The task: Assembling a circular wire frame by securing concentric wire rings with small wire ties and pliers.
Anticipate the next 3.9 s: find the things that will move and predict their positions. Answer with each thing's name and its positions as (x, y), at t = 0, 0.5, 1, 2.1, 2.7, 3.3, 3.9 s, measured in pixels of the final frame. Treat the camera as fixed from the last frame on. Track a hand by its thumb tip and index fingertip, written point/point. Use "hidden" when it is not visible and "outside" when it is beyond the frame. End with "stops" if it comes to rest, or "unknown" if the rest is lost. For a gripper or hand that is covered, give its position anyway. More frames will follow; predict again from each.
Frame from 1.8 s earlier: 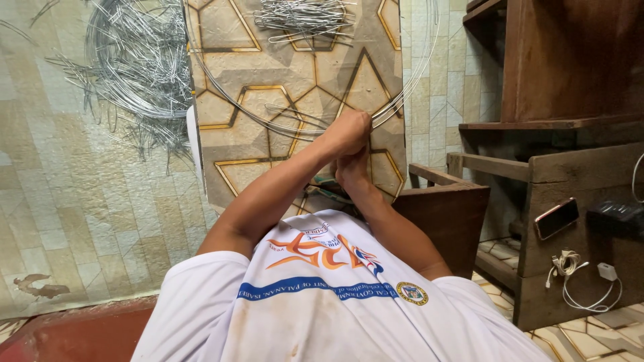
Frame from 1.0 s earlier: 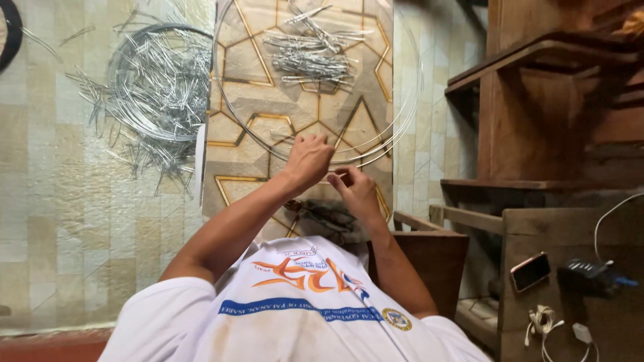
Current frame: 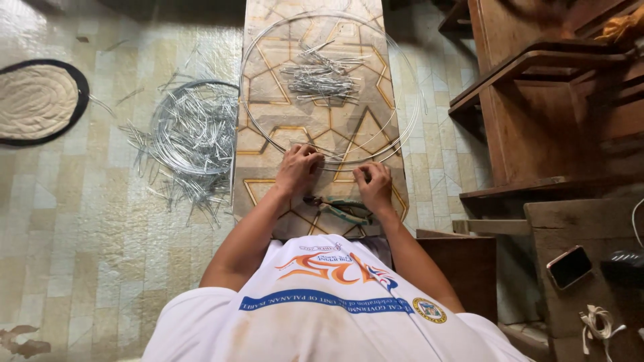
green-handled pliers: (340, 209) (340, 209) (340, 209) (336, 205) (350, 156) (351, 179) (351, 174)
large concentric wire rings: (328, 90) (328, 88) (329, 86) (328, 77) (323, 75) (316, 88) (320, 93)
left hand: (318, 170)/(323, 160) (319, 168)/(322, 160) (319, 160)/(322, 155) (320, 155)/(324, 147) (313, 142)/(312, 139) (317, 142)/(317, 139) (321, 143)/(320, 144)
right hand: (354, 170)/(359, 170) (352, 169)/(358, 169) (352, 169)/(355, 169) (341, 209)/(341, 190) (335, 158)/(342, 158) (343, 186)/(351, 184) (345, 181)/(352, 181)

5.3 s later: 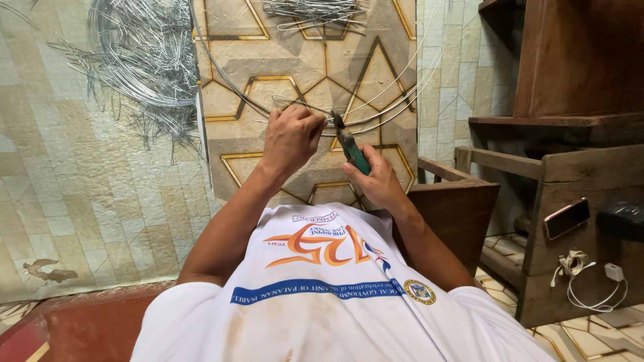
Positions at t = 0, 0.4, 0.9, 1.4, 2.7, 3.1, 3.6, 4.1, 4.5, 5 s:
large concentric wire rings: (317, 48) (317, 50) (322, 23) (316, 7) stops
left hand: (325, 126)/(323, 125) (324, 128)/(325, 127) (329, 137)/(328, 136) (332, 135)/(327, 136) (227, 62)/(222, 52) (342, 136)/(345, 121) (330, 137)/(344, 122) (334, 130)/(342, 122) (330, 134)/(335, 126) (331, 140)/(340, 125)
right hand: (344, 163)/(352, 163) (342, 163)/(351, 161) (347, 158)/(350, 154) (331, 172)/(347, 160) (330, 167)/(344, 167) (333, 164)/(347, 161) (327, 165)/(344, 162) (332, 164)/(346, 162) (329, 157)/(341, 164) (334, 158)/(346, 166)

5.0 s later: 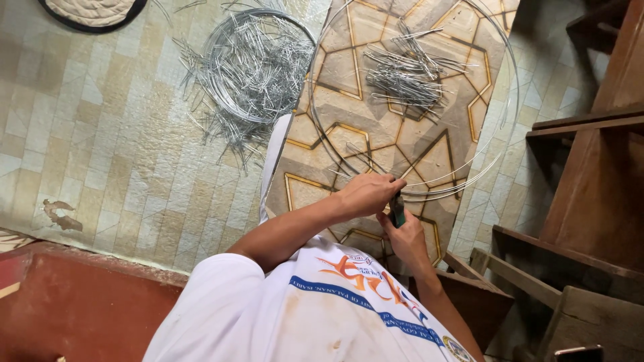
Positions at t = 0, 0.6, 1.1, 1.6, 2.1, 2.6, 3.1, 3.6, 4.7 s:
right hand: (380, 214)/(388, 225) (380, 215)/(390, 226) (382, 219)/(384, 223) (393, 222)/(392, 228) (379, 226)/(387, 231) (375, 227)/(381, 225) (370, 225)/(384, 232) (376, 218)/(380, 222) (374, 217)/(385, 226)

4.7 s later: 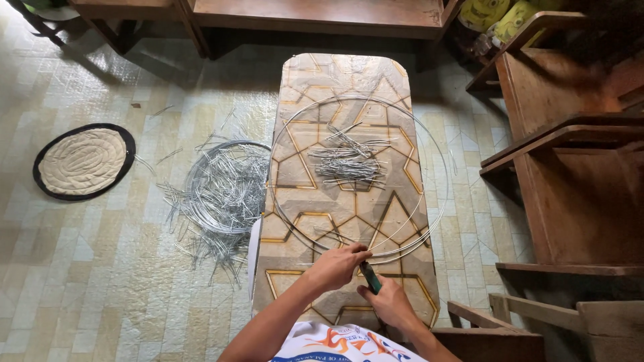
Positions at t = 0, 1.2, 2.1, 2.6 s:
green-handled pliers: (369, 277) (364, 299) (366, 308) (366, 308)
left hand: (350, 265)/(371, 254) (339, 257)/(358, 255) (336, 251)/(348, 246) (368, 198)/(374, 191)
right hand: (359, 288)/(372, 294) (373, 317)/(372, 293) (372, 255)/(375, 254) (373, 256)/(375, 254)

